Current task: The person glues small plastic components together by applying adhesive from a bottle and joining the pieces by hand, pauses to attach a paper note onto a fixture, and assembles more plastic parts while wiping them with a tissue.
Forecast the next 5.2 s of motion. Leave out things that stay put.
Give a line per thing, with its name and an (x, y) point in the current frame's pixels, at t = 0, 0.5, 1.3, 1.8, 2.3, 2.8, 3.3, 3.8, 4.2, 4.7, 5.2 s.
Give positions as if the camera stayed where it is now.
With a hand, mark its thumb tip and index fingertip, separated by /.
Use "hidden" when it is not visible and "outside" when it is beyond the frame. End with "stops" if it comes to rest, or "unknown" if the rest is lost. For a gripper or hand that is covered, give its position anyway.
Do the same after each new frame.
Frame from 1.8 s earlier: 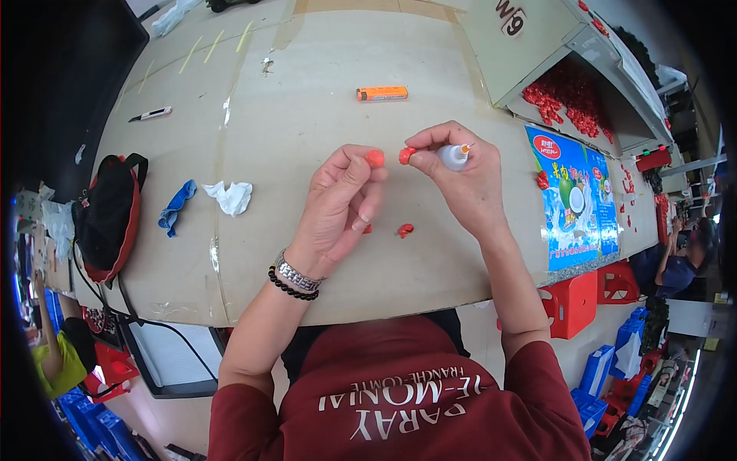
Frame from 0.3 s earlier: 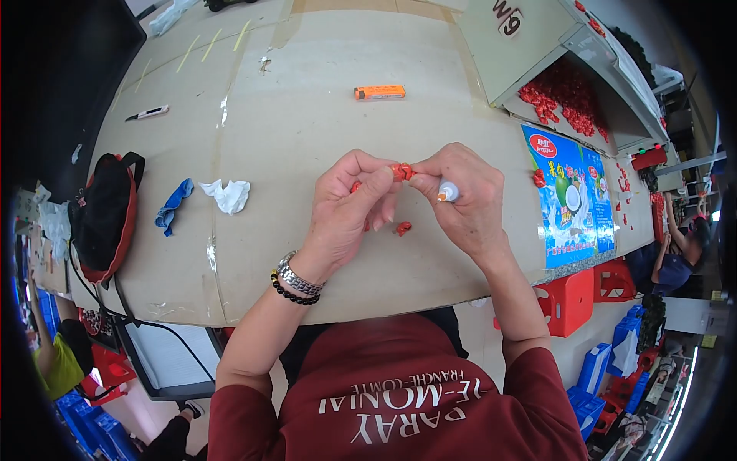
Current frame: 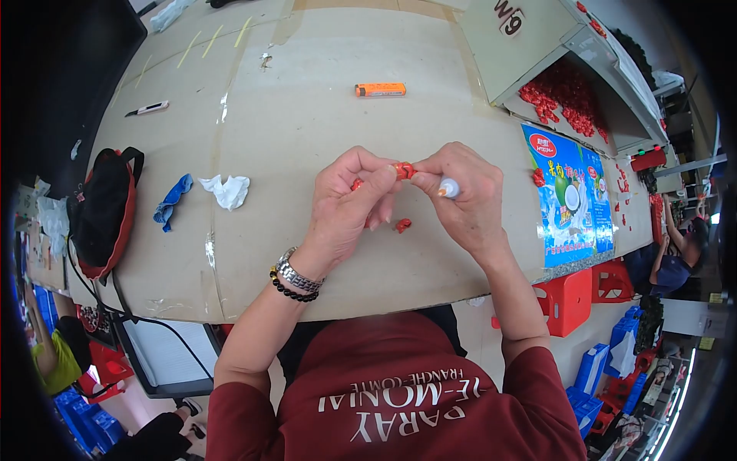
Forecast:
white glue bottle with orange tip: (448, 188) (438, 211) (437, 217) (457, 172) (454, 188) (453, 211) (458, 203) stops
small red plastic piece: (408, 171) (408, 182) (411, 186) (409, 176) (408, 174) (410, 185) (410, 181) (411, 178) (414, 176) (414, 177) (411, 183)
tapered red plastic part: (357, 183) (360, 192) (367, 194) (363, 188) (366, 188) (368, 196) stops
left hand: (389, 168)/(394, 172) (394, 178)/(396, 185) (401, 184)/(401, 192) (395, 178)/(396, 167) (399, 174)/(401, 168) (399, 183)/(404, 179) (397, 180)/(403, 175) (403, 184)/(399, 166) (402, 178)/(405, 172) (399, 180)/(407, 168) (401, 183)/(405, 177)
right hand: (418, 177)/(427, 177) (411, 191)/(423, 191) (414, 196)/(422, 190) (417, 175)/(417, 172) (414, 175)/(422, 168) (419, 183)/(427, 184) (414, 183)/(426, 176) (416, 182)/(428, 173) (421, 183)/(431, 178) (422, 180)/(433, 176) (415, 183)/(429, 178)

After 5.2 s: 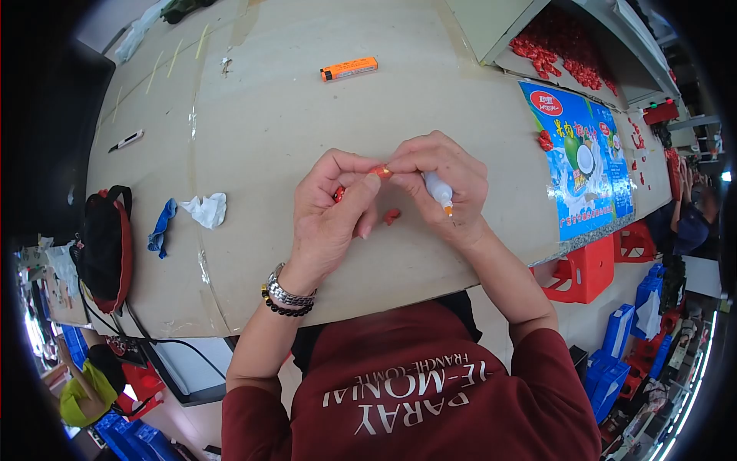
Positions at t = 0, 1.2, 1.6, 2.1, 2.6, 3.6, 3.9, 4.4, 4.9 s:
white glue bottle with orange tip: (439, 190) (437, 200) (442, 204) (451, 178) (543, 153) (549, 156) (538, 160) (424, 206) (500, 222)
light green paper note: hidden hidden hidden hidden hidden (72, 248) (44, 263) (208, 208) (373, 208)
tapered red plastic part: (379, 173) (383, 178) (381, 179) (385, 171) (507, 156) stops
small red plastic piece: (386, 173) (387, 179) (389, 178) (397, 167) (513, 154) (511, 164) stops
tapered red plastic part: (340, 194) (343, 195) (344, 198) (342, 193) hidden hidden (50, 288) (147, 250) hidden
left hand: (371, 177)/(375, 169) (375, 184)/(378, 180) (378, 186)/(380, 178) (378, 180)/(374, 150) (96, 184)/(123, 197) (72, 259)/(71, 258) (39, 276)/(39, 273) (138, 204)/(148, 183) (311, 196)/(304, 182)
right hand: (389, 173)/(402, 167) (387, 180)/(400, 177) (391, 179)/(399, 178) (406, 166)/(416, 162) (517, 154)/(520, 156) (526, 156)/(525, 150) (510, 156)/(511, 150) (357, 239)/(330, 174) (429, 244)/(427, 205)

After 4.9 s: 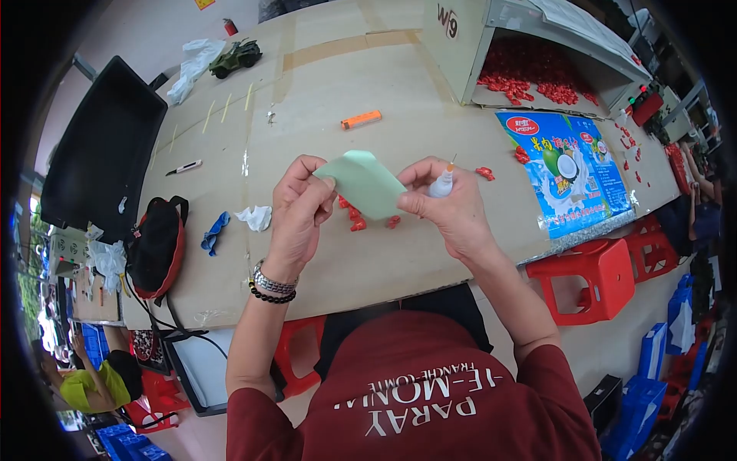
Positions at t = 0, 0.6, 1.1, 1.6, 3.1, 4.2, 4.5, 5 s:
white glue bottle with orange tip: (442, 184) (445, 231) (470, 216) (470, 210) (444, 150) (429, 148) (427, 153) (426, 164)
light green paper note: (364, 184) (382, 185) (390, 185) (395, 178) (382, 166) stops
left hand: (329, 181)/(326, 174) (359, 224)/(363, 206) (365, 226)/(385, 220) (367, 230)/(390, 221) (383, 146)/(383, 141) (375, 165)/(388, 145) stops
right hand: (395, 198)/(396, 181) (418, 201)/(415, 196) (433, 192)/(440, 186) (442, 184)/(447, 181) (449, 158)/(446, 143) (439, 155)/(434, 141) (438, 159)/(432, 146) (439, 167)/(431, 156)

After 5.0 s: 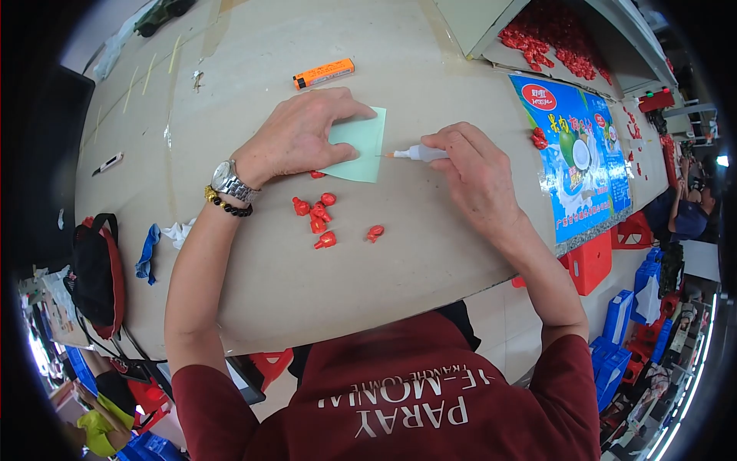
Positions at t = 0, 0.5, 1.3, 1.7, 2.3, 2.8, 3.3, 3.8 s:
white glue bottle with orange tip: (426, 153) (422, 173) (431, 119) (430, 112) (485, 113) (507, 153) (515, 165) (484, 104)
light green paper note: (358, 145) (358, 146) (357, 144) (357, 143) (356, 135) (359, 136) (357, 124) (378, 83)
left hand: (345, 146)/(364, 114) (346, 149)/(365, 116) (347, 147)/(367, 115) (346, 150)/(365, 116) (339, 189)/(347, 148) (344, 179)/(328, 170) (336, 168)/(325, 172) (317, 69)/(326, 62)
right hand: (445, 158)/(436, 143) (441, 179)/(432, 162) (446, 126)/(441, 108) (444, 120)/(441, 108) (481, 123)/(477, 98) (496, 163)/(505, 130) (501, 174)/(513, 144) (450, 104)/(463, 83)

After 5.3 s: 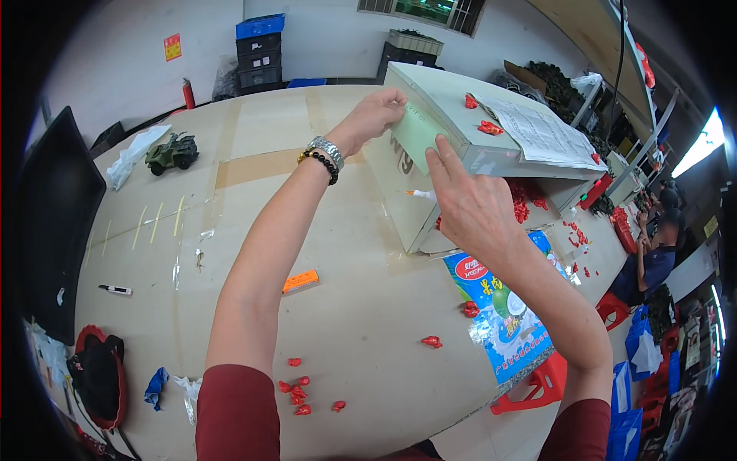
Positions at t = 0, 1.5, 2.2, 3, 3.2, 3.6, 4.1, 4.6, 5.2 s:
white glue bottle with orange tip: (427, 196) (424, 183) (426, 187) (472, 235) (485, 237) (499, 242) (511, 263) (400, 325) (363, 344)
light green paper note: (417, 135) (421, 140) (422, 135) (432, 123) (434, 123) (426, 125) (440, 141) (438, 176) hidden
tapered red plastic part: hidden hidden hidden hidden hidden hidden hidden (321, 353) (313, 380)
left hand: (405, 111)/(405, 112) (432, 124)/(423, 113) (434, 123)/(421, 106) (432, 131)/(426, 103) (434, 133)/(427, 102) (430, 157)/(428, 120) (428, 194)/(448, 148) (330, 356)/(330, 325) (300, 376)/(315, 369)
right hand: (461, 203)/(441, 153) (453, 179)/(450, 163) (460, 189)/(450, 165) (478, 238)/(471, 217) (486, 240)/(481, 220) (499, 247)/(494, 227) (508, 267)/(507, 250) (383, 342)/(385, 309) (359, 353)/(366, 328)

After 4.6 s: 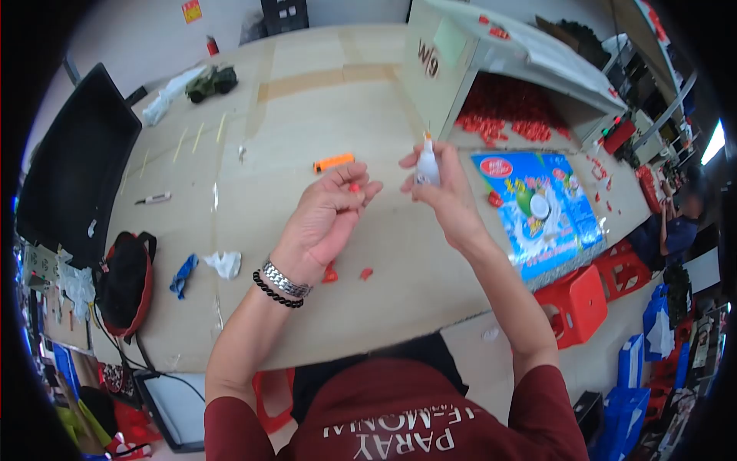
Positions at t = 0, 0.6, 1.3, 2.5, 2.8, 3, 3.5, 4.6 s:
white glue bottle with orange tip: (427, 166) (394, 192) (407, 211) (400, 227) (400, 225) (400, 225) (403, 226) (419, 199)
tapered red plastic part: (355, 189) (344, 215) (352, 231) (356, 233) (356, 231) (356, 231) (355, 229) (354, 235)
left hand: (363, 188)/(365, 166) (333, 209)/(347, 207) (334, 222)/(353, 226) (343, 228)/(357, 227) (344, 228)/(356, 226) (346, 228)/(355, 224) (346, 229)/(350, 221) (361, 243)/(340, 212)
right hand: (412, 180)/(414, 153) (389, 200)/(396, 179) (416, 209)/(418, 197) (394, 238)/(407, 225) (393, 237)/(406, 225) (394, 238)/(407, 225) (399, 237)/(414, 225) (435, 190)/(431, 185)

